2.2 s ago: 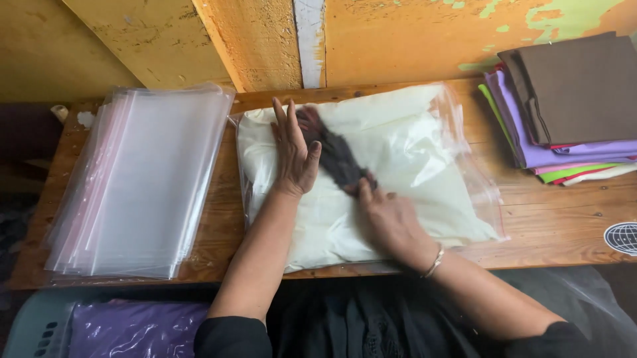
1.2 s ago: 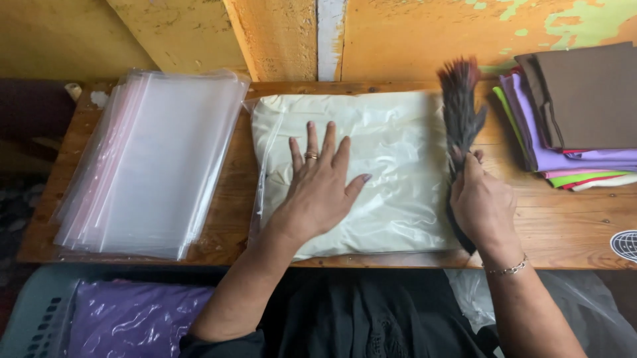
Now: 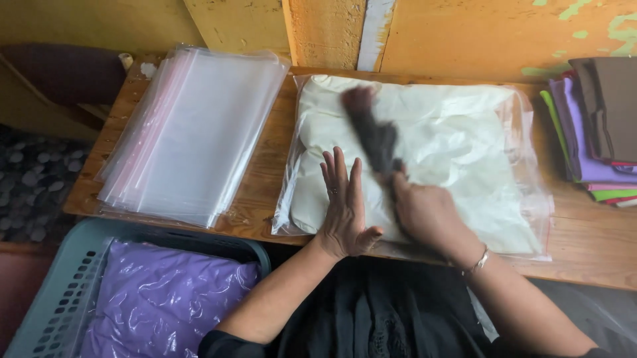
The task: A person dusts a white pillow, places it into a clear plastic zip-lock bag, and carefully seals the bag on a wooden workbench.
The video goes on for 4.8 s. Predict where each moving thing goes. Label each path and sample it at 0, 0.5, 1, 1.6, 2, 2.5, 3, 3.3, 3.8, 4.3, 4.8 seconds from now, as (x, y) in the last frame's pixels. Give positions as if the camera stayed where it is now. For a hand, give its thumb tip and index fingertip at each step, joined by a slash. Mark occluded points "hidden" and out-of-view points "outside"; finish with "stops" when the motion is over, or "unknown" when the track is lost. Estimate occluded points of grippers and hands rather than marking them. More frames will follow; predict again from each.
dark feather duster: (385, 159) (477, 166) (553, 173) (563, 184) stops
white pillow in clear zip-lock bag: (408, 166) (408, 166) (408, 166) (403, 165) (386, 167) (383, 163) (385, 178) (384, 180) (377, 180) stops
left hand: (386, 240)/(357, 160) (400, 196)/(375, 161) (378, 211)/(363, 172) (444, 183)/(424, 145) (450, 175)/(440, 132) (445, 178)/(436, 136) (459, 185)/(442, 148) (496, 158)/(489, 121) (473, 150)/(474, 109) (472, 153)/(459, 120) (478, 152)/(467, 114)
right hand: (399, 199)/(398, 185) (476, 202)/(482, 185) (566, 208)/(562, 200) (495, 197)/(489, 179) (448, 194)/(453, 184) (433, 204)/(434, 180) (506, 190)/(490, 199) (505, 132)/(490, 140) (482, 101)/(445, 119) (478, 118)/(471, 117) (473, 122)/(473, 116)

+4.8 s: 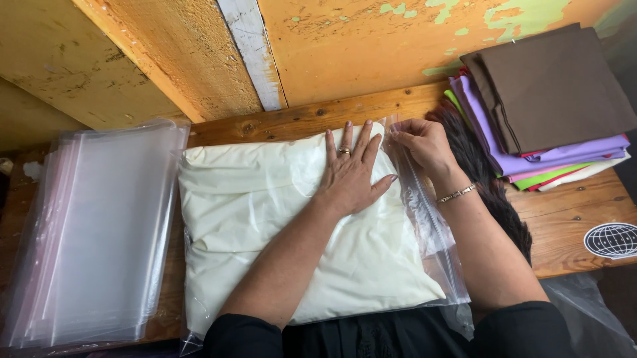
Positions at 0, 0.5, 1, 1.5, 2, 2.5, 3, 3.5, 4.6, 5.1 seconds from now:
left hand: (394, 177)/(376, 137) (363, 168)/(348, 124) (383, 133)/(372, 131) (382, 134)/(382, 134) (392, 122)/(395, 126) (396, 127)/(398, 128) (405, 152)/(392, 141) (388, 153)/(395, 145) (395, 152)/(393, 136) (395, 134)/(392, 135)
right hand: (390, 137)/(389, 129) (391, 140)/(390, 126) (398, 136)/(396, 134) (393, 144)/(398, 139) (391, 151)/(396, 143) (395, 141)/(398, 137) (397, 137)/(399, 139) (397, 140)/(402, 141) (397, 141)/(397, 140) (395, 144)/(396, 136)

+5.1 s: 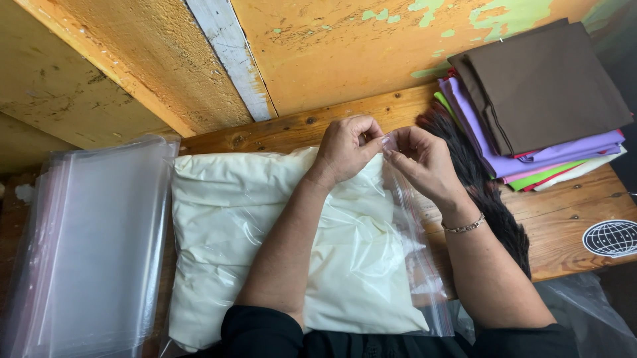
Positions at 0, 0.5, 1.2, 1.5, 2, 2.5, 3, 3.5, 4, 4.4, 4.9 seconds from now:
left hand: (383, 140)/(380, 141) (383, 140)/(385, 140) (384, 148)/(380, 137) (375, 140)/(378, 136) (378, 143)/(376, 143) (376, 141)/(377, 140) (377, 144)/(379, 144) (379, 143)/(379, 142) (378, 142)/(375, 141) (373, 137)/(372, 135) (377, 155)/(379, 141)
right hand: (384, 151)/(384, 143) (385, 145)/(385, 146) (384, 139)/(381, 139) (387, 162)/(385, 161) (378, 159)/(382, 159) (374, 154)/(377, 159) (381, 153)/(382, 157) (381, 148)/(384, 152) (380, 155)/(380, 157) (381, 166)/(381, 169) (385, 161)/(384, 163)

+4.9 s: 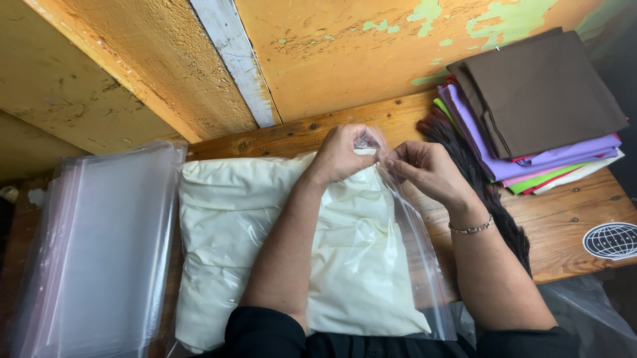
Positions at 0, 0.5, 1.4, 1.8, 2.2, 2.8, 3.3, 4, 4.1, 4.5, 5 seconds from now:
left hand: (379, 159)/(381, 146) (383, 156)/(382, 150) (384, 152)/(389, 148) (387, 153)/(391, 150) (383, 151)/(385, 150) (378, 138)/(377, 140) (375, 146)/(373, 144) (377, 152)/(377, 144) (376, 151)/(375, 144) (373, 149)/(371, 141) (385, 153)/(380, 142)
right hand: (387, 165)/(386, 167) (383, 179)/(384, 173) (373, 170)/(379, 167) (377, 160)/(382, 164) (378, 158)/(382, 158) (379, 160)/(381, 166) (377, 170)/(378, 173) (377, 169)/(378, 174) (375, 168)/(377, 175) (384, 175)/(385, 184) (400, 187)/(398, 194)

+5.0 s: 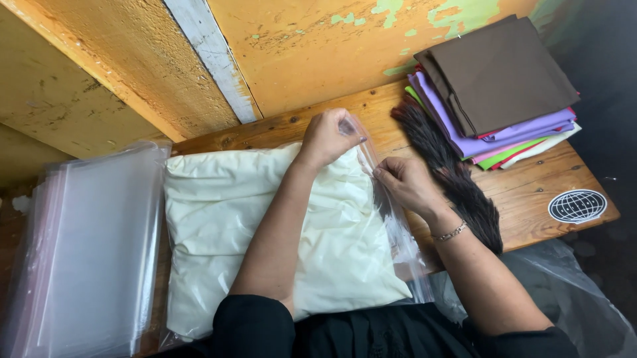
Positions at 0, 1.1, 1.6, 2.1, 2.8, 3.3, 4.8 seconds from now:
left hand: (361, 139)/(356, 128) (369, 167)/(372, 152) (367, 166)/(371, 150) (366, 165)/(370, 148) (370, 162)/(369, 149) (378, 170)/(367, 148) (387, 203)/(377, 174)
right hand: (378, 171)/(376, 178) (376, 171)/(377, 175) (379, 177)/(382, 185) (377, 179)/(379, 184) (376, 179)/(382, 187) (400, 234)/(406, 233) (425, 243)/(432, 254)

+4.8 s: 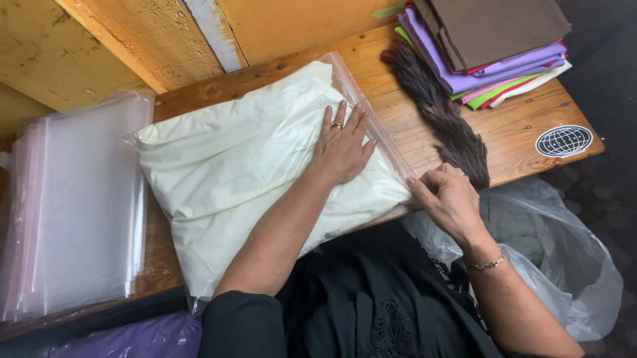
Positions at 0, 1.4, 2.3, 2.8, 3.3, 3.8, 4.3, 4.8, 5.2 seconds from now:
left hand: (375, 142)/(365, 116) (377, 142)/(367, 116) (375, 143)/(367, 114) (364, 135)/(351, 98) (365, 137)/(353, 97) (365, 138)/(353, 97) (364, 139)/(354, 103) (364, 139)/(356, 108) (364, 139)/(357, 109)
right hand: (413, 179)/(420, 191) (407, 164)/(403, 156) (378, 131)/(387, 111) (368, 122)/(375, 125) (368, 120)/(370, 125) (363, 119)/(366, 127) (363, 123)/(367, 125) (364, 121)/(368, 126) (369, 116)/(371, 126)

